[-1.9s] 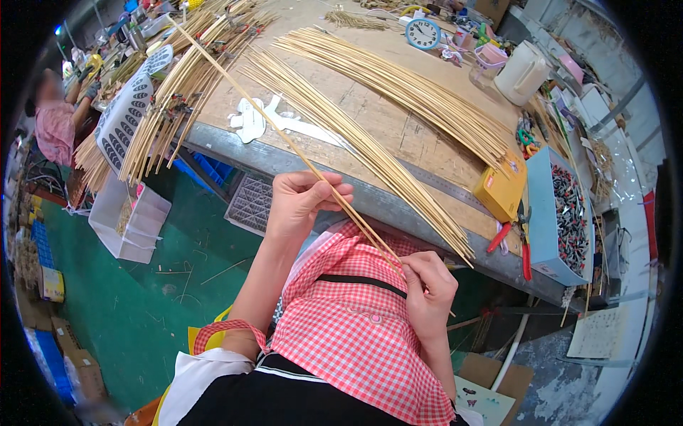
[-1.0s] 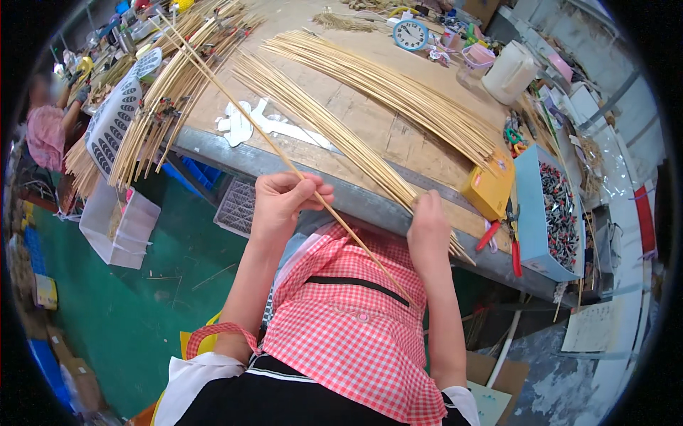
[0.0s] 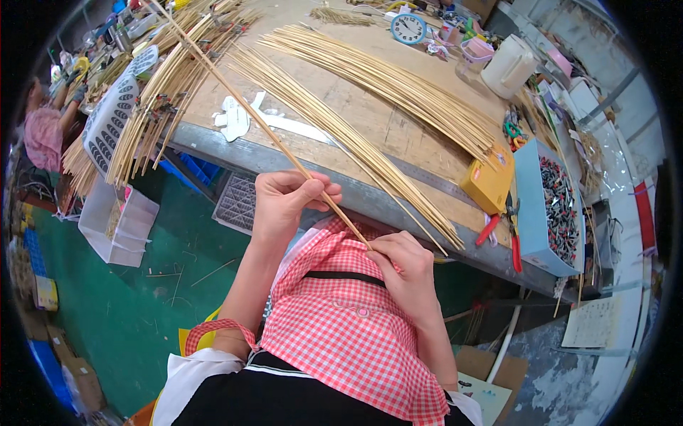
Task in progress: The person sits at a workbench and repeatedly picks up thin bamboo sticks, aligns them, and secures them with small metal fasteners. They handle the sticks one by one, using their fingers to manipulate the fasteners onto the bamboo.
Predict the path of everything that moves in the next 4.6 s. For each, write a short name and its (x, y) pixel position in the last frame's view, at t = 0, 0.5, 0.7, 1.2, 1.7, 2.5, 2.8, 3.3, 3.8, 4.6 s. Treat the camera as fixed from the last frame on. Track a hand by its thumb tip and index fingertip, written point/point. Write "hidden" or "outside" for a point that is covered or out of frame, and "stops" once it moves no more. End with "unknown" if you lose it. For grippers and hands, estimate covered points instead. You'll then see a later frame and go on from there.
thin bunch of bamboo sticks: (267, 130) (371, 117) (491, 119) (511, 120) (485, 114) (493, 146) (500, 160) (501, 160) (514, 183) (519, 198)
left hand: (320, 180)/(327, 180) (363, 203)/(369, 169) (410, 215)/(416, 197) (398, 205)/(402, 196) (391, 201)/(394, 191) (354, 198)/(358, 196) (363, 207)/(365, 206) (363, 208)/(369, 207) (372, 218)/(377, 218) (376, 225)/(381, 224)
right hand: (375, 253)/(374, 244) (396, 231)/(396, 223) (430, 189)/(428, 182) (426, 184)/(427, 175) (417, 175)/(419, 171) (560, 203)/(563, 198) (550, 222)/(553, 220) (576, 225)/(580, 221) (428, 231)/(429, 213) (438, 233)/(433, 215)

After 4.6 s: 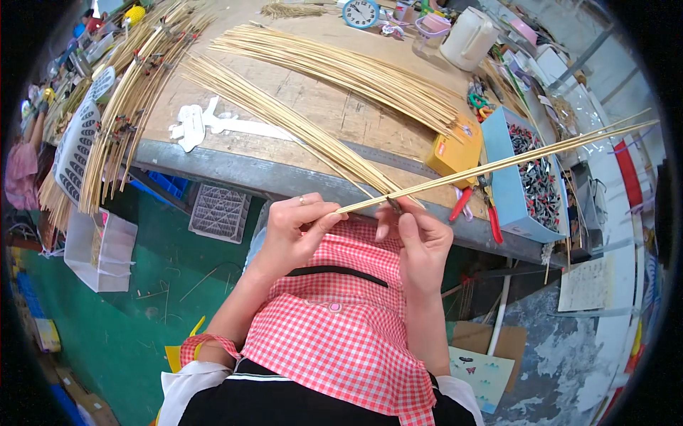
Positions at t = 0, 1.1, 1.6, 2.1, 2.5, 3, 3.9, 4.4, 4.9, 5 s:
thin bunch of bamboo sticks: (486, 168) (446, 242) (427, 238) (450, 225) (452, 161) (451, 164) (395, 192) (395, 205) (397, 224) (400, 224)
small metal clip: (395, 206) hidden (256, 234) hidden hidden hidden (242, 252) (241, 254) (235, 250) (233, 262)
small metal clip: hidden hidden hidden hidden hidden hidden (356, 220) (362, 227) (321, 251) hidden
left hand: (337, 215)/(342, 213) (340, 245)/(345, 232) (342, 246)/(350, 231) (330, 237)/(337, 237) (311, 212)/(316, 218) (313, 211)/(317, 216) (332, 213)/(336, 210) (342, 223)/(344, 223) (332, 229)/(340, 207) (346, 245)/(358, 224)
right hand: (401, 215)/(394, 197) (322, 246)/(317, 231) (414, 238)/(413, 232) (406, 236)/(407, 221) (518, 193)/(523, 190) (540, 186)/(539, 181) (367, 231)/(358, 213) (388, 222)/(386, 202) (362, 229)/(355, 221) (344, 236)/(338, 229)

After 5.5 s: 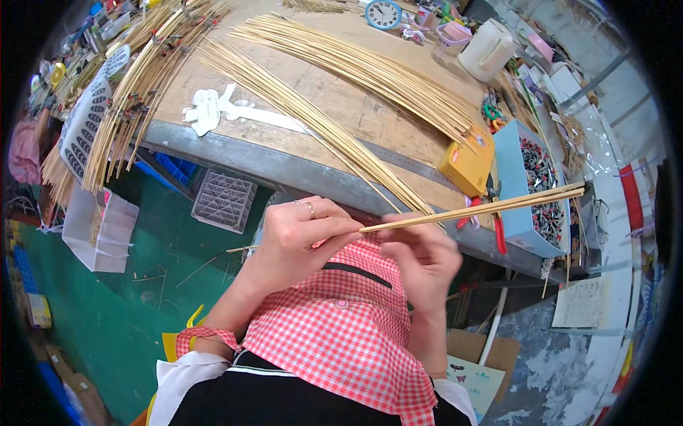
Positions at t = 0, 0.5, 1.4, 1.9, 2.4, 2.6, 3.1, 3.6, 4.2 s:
thin bunch of bamboo sticks: (411, 222) (383, 254) (330, 245) (330, 238) (333, 237) (329, 234) (356, 225) (364, 229) (365, 236)
small metal clip: (244, 253) (224, 254) (195, 254) (196, 257) (196, 254) (191, 251) (210, 242) (219, 244) hidden
small metal clip: hidden hidden (268, 247) (266, 245) (267, 244) (263, 241) hidden hidden (415, 258)
small metal clip: hidden hidden hidden hidden hidden hidden (382, 234) (378, 233) (527, 269)
left hand: (352, 239)/(354, 227) (365, 263)/(379, 248) (370, 247)/(374, 244) (369, 243)/(370, 238) (367, 240)/(370, 234) (366, 236)/(368, 228) (356, 225)/(358, 221) (362, 230)/(364, 229) (259, 169)/(263, 154)
right hand: (384, 241)/(387, 224) (392, 255)/(400, 252) (540, 201)/(541, 200) (537, 201)/(541, 200) (556, 200)/(560, 192) (560, 221)/(563, 212) (385, 241)/(380, 224) (383, 242)/(377, 228) (551, 264)/(540, 253)

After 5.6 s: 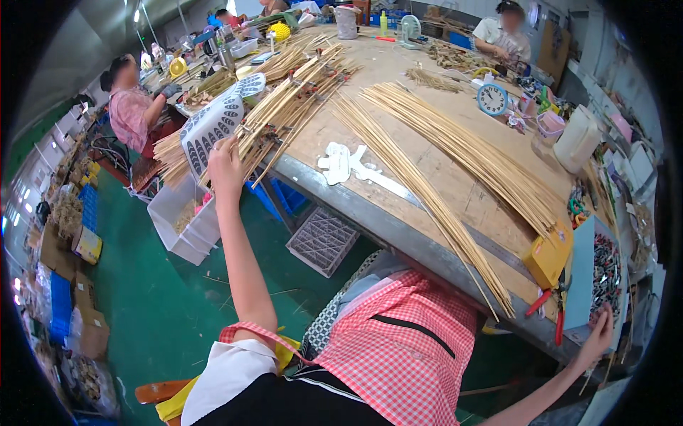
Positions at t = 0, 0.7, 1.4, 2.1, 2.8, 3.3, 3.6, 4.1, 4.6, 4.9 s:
thin bunch of bamboo sticks: hidden hidden hidden (481, 178) (489, 188) (361, 191) (362, 184) (367, 190) stops
left hand: (234, 145)/(236, 137) (365, 209)/(370, 204) (382, 223)/(388, 217) (387, 228)/(393, 223) (393, 231)/(402, 225) (377, 212)/(387, 205) (386, 214)/(394, 210) (386, 214)/(396, 212) stops
right hand: (606, 316)/(607, 308) (612, 298)/(615, 293) (540, 230)/(539, 229) (534, 246)/(535, 247) (533, 274)/(529, 277) (448, 318)/(446, 319) (440, 321)/(438, 318) (452, 316)/(450, 314) stops

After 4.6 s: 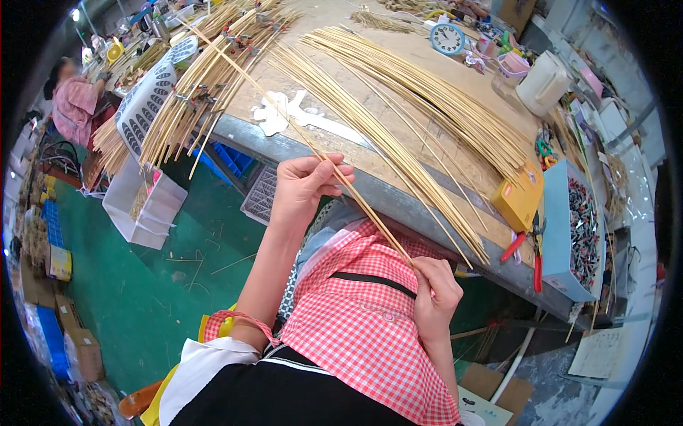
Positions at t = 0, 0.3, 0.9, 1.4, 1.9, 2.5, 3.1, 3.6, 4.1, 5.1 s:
thin bunch of bamboo sticks: (307, 143) (309, 139) (305, 146) (306, 142) (305, 139) (316, 132) (392, 156) (531, 138) (519, 134) (516, 126)
left hand: (329, 161)/(340, 158) (331, 164)/(342, 161) (326, 166)/(336, 167) (329, 164)/(338, 165) (333, 162)/(342, 162) (357, 180)/(364, 182) (390, 182)/(398, 157) (450, 208)/(455, 198) (429, 205)/(436, 195) (431, 203)/(436, 194)
right hand: (418, 269)/(419, 263) (418, 272)/(416, 264) (445, 229)/(448, 227) (461, 236)/(462, 232) (419, 263)/(413, 244) (395, 252)/(399, 244) (402, 238)/(403, 232) (478, 184)/(480, 172) (458, 182)/(457, 175) (460, 175)/(460, 175)

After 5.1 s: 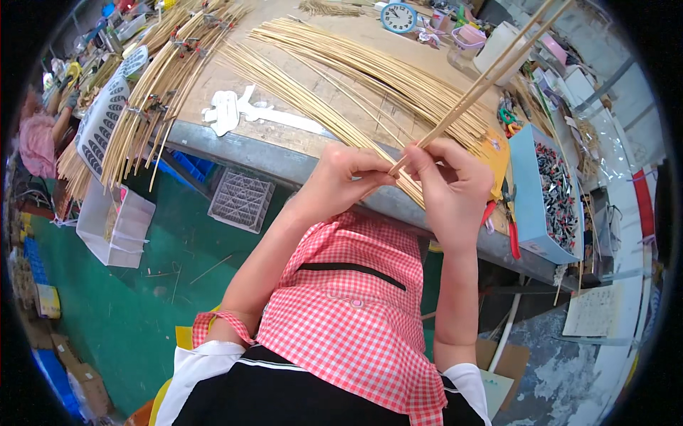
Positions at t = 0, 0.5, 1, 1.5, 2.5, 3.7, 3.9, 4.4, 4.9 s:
thin bunch of bamboo sticks: (472, 94) (482, 118) (467, 93) (484, 103) (499, 145) (497, 222) (473, 227) (461, 237) (455, 253)
small metal clip: hidden hidden hidden hidden (404, 203) hidden hidden (281, 231) (281, 243)
left hand: (389, 182)/(393, 172) (365, 166)/(373, 163) (342, 180)/(347, 183) (350, 187)/(355, 190) (365, 208)/(369, 211) (367, 235)/(382, 208) (367, 243)/(383, 225) (365, 238)/(375, 227) (376, 249)/(385, 244)
right hand: (415, 150)/(415, 149) (443, 151)/(434, 159) (550, 218)/(554, 211) (565, 213)/(566, 212) (406, 212)/(400, 198) (362, 231)/(360, 220) (344, 245)/(344, 239) (450, 232)/(445, 227) (404, 250)/(401, 244)

